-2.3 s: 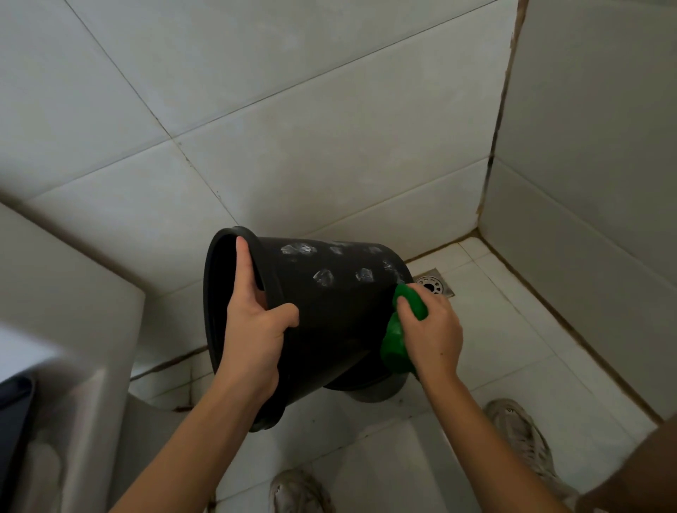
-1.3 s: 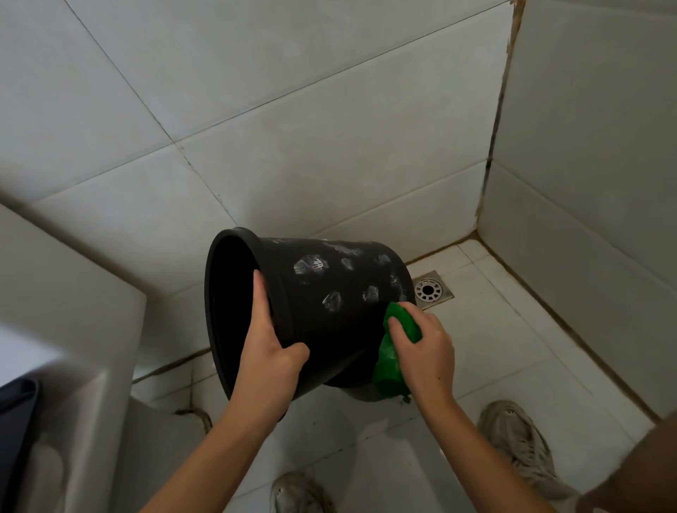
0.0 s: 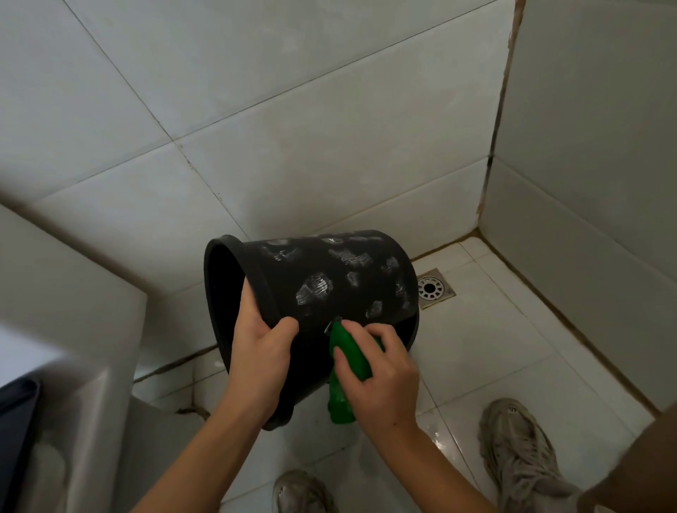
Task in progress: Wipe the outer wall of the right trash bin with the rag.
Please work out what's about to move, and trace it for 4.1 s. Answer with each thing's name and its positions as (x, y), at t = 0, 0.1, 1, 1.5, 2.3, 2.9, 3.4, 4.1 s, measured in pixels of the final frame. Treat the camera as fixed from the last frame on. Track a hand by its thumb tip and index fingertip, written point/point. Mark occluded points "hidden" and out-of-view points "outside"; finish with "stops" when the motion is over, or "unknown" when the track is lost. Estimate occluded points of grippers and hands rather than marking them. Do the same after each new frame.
black trash bin with white deer logo: (310, 315) (310, 315) (311, 315) (310, 315) (302, 316) (296, 317) (299, 314) (307, 317)
green rag: (345, 368) (350, 356) (338, 350) (330, 351) (326, 334) (315, 327) (325, 347) (337, 304)
left hand: (296, 320)/(282, 262) (297, 321)/(282, 263) (304, 321)/(288, 265) (303, 301)/(290, 260) (283, 285)/(285, 260) (278, 282)/(282, 256) (285, 283)/(288, 255) (293, 278)/(295, 252)
right hand: (339, 346)/(344, 321) (345, 331)/(350, 308) (330, 321)/(336, 299) (314, 313)/(315, 293) (295, 290)/(291, 272) (291, 287)/(289, 266) (299, 307)/(295, 287) (322, 253)/(324, 238)

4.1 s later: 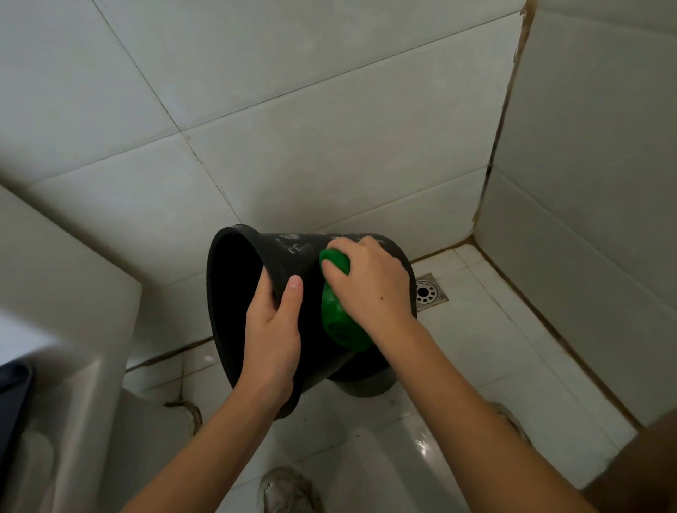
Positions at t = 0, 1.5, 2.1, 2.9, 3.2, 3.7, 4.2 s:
black trash bin with white deer logo: (309, 313) (317, 311) (313, 313) (319, 308) stops
green rag: (337, 303) (410, 321) (390, 333) (410, 316) (396, 337) (369, 371) (364, 331)
left hand: (297, 275)/(299, 249) (300, 283)/(304, 255) (296, 282)/(304, 255) (307, 307)/(314, 270) (311, 310)/(319, 273) (302, 305)/(313, 271) (301, 302)/(311, 268)
right hand: (325, 252)/(327, 237) (416, 285)/(422, 274) (392, 303)/(395, 291) (413, 279)/(413, 273) (394, 303)/(395, 291) (365, 341)/(368, 322) (353, 299)/(356, 278)

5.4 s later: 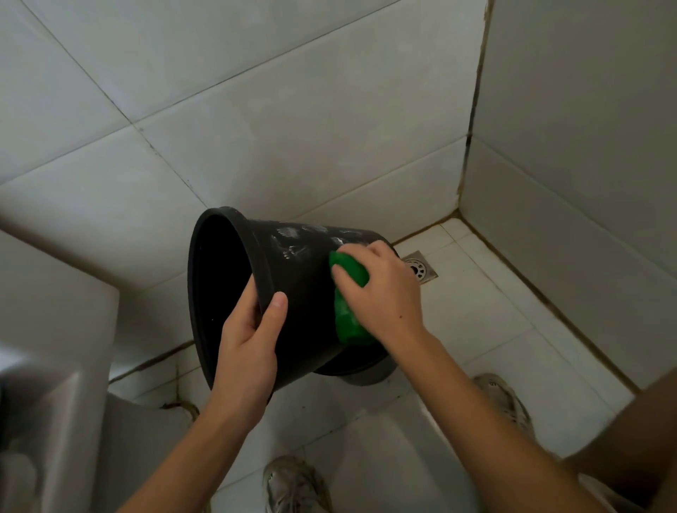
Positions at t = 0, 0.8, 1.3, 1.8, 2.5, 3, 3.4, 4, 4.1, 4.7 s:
green rag: (348, 300) (374, 291) (374, 296) (356, 301) (358, 313) (358, 316) (355, 330) (351, 294) (342, 286) (325, 324)
left hand: (283, 296)/(288, 256) (291, 307)/(293, 262) (298, 309)/(294, 266) (268, 238)/(238, 207) (292, 305)/(262, 244) (280, 243)/(271, 215) (281, 275)/(268, 232) (290, 291)/(269, 244) (294, 285)/(269, 242) (284, 281)/(270, 237)
right hand: (334, 262)/(336, 245) (362, 244)/(361, 236) (359, 252)/(357, 244) (336, 260)/(335, 245) (344, 279)/(344, 262) (347, 284)/(347, 264) (345, 296)/(343, 276) (343, 249)/(350, 233) (332, 250)/(341, 230) (300, 288)/(296, 268)

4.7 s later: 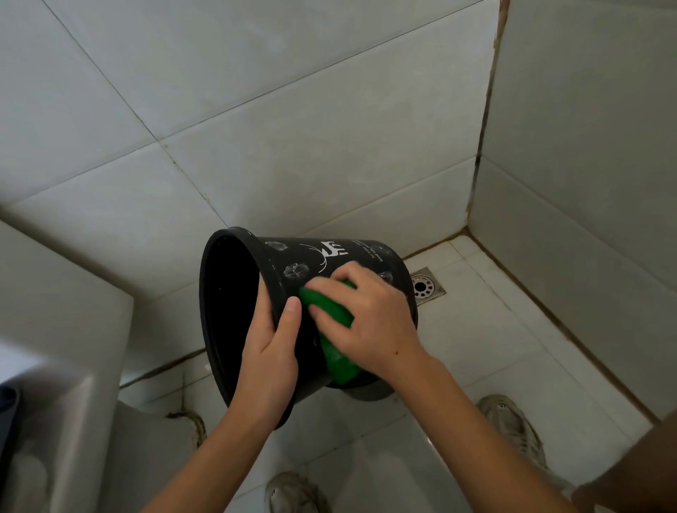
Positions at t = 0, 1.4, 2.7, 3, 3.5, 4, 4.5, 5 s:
black trash bin with white deer logo: (304, 318) (306, 312) (300, 312) (303, 310) (303, 311) (307, 308) (316, 306) (316, 308)
green rag: (334, 336) (329, 309) (325, 328) (315, 386) (326, 365) (408, 320) (413, 326) (348, 315)
left hand: (296, 293)/(285, 251) (291, 276)/(284, 240) (278, 279)/(274, 245) (286, 286)/(282, 249) (285, 289)/(280, 248) (298, 311)/(285, 259) (292, 285)/(259, 226) (277, 279)/(257, 227)
right hand: (311, 301)/(308, 281) (318, 256)/(318, 245) (324, 286)/(326, 273) (305, 350)/(305, 330) (320, 329)/(319, 310) (422, 281)/(425, 269) (422, 287)/(426, 276) (340, 281)/(344, 269)

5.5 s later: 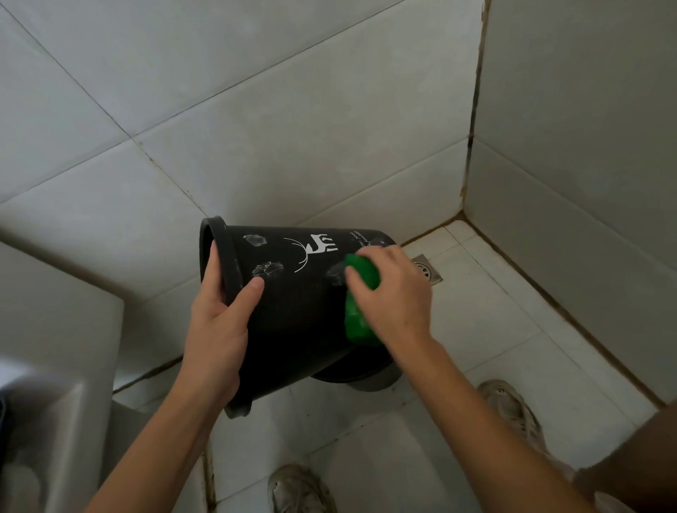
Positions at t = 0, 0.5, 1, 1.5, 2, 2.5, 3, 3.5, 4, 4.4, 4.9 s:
green rag: (359, 301) (346, 296) (365, 294) (383, 287) (388, 293) (392, 297) (396, 297) (403, 308) (401, 316) (398, 318) (395, 317)
left hand: (261, 279)/(238, 229) (261, 278)/(236, 226) (261, 275)/(234, 224) (264, 277)/(236, 226) (258, 272)/(230, 224) (260, 270)/(231, 223) (260, 269)/(235, 224) (274, 283)/(234, 226) (290, 314)/(255, 255) (273, 282)/(250, 226) (269, 276)/(217, 225)
right hand: (350, 263)/(357, 253) (332, 257)/(340, 242) (351, 254)/(354, 241) (377, 248)/(383, 240) (387, 265)/(395, 254) (397, 270)/(407, 260) (397, 270)/(408, 259) (410, 272)/(419, 262) (404, 281)/(412, 270) (398, 282)/(407, 270) (396, 283)/(405, 270)

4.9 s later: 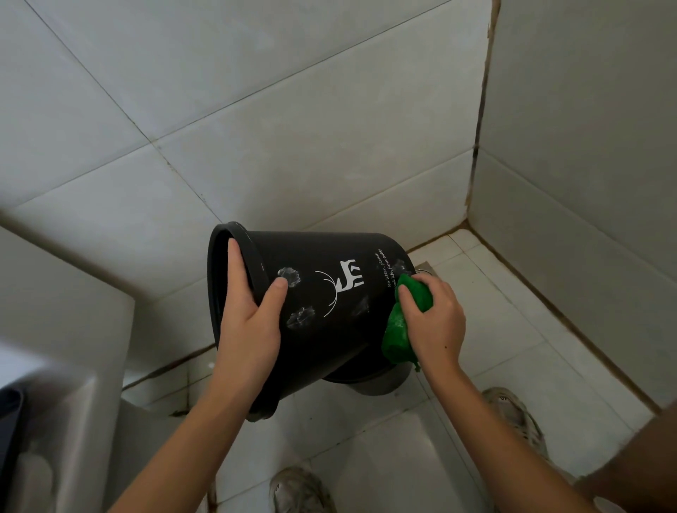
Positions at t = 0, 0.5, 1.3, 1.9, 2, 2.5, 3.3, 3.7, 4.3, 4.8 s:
green rag: (401, 320) (392, 316) (339, 331) (373, 319) (392, 312) (404, 289) (412, 284) (405, 281) (381, 291) (318, 283)
left hand: (282, 276)/(235, 226) (285, 294)/(242, 242) (276, 274)/(247, 225) (280, 287)/(249, 233) (281, 287)/(252, 234) (281, 285)/(256, 232) (289, 293)/(264, 234) (291, 291)/(266, 231) (288, 284)/(262, 228) (280, 279)/(254, 229)
right hand: (402, 287)/(411, 275) (392, 283)/(402, 271) (328, 302)/(335, 284) (368, 292)/(375, 278) (390, 280)/(397, 268) (399, 249)/(402, 242) (404, 246)/(407, 243) (397, 242)/(400, 239) (362, 255)/(366, 247) (298, 235)/(295, 230)

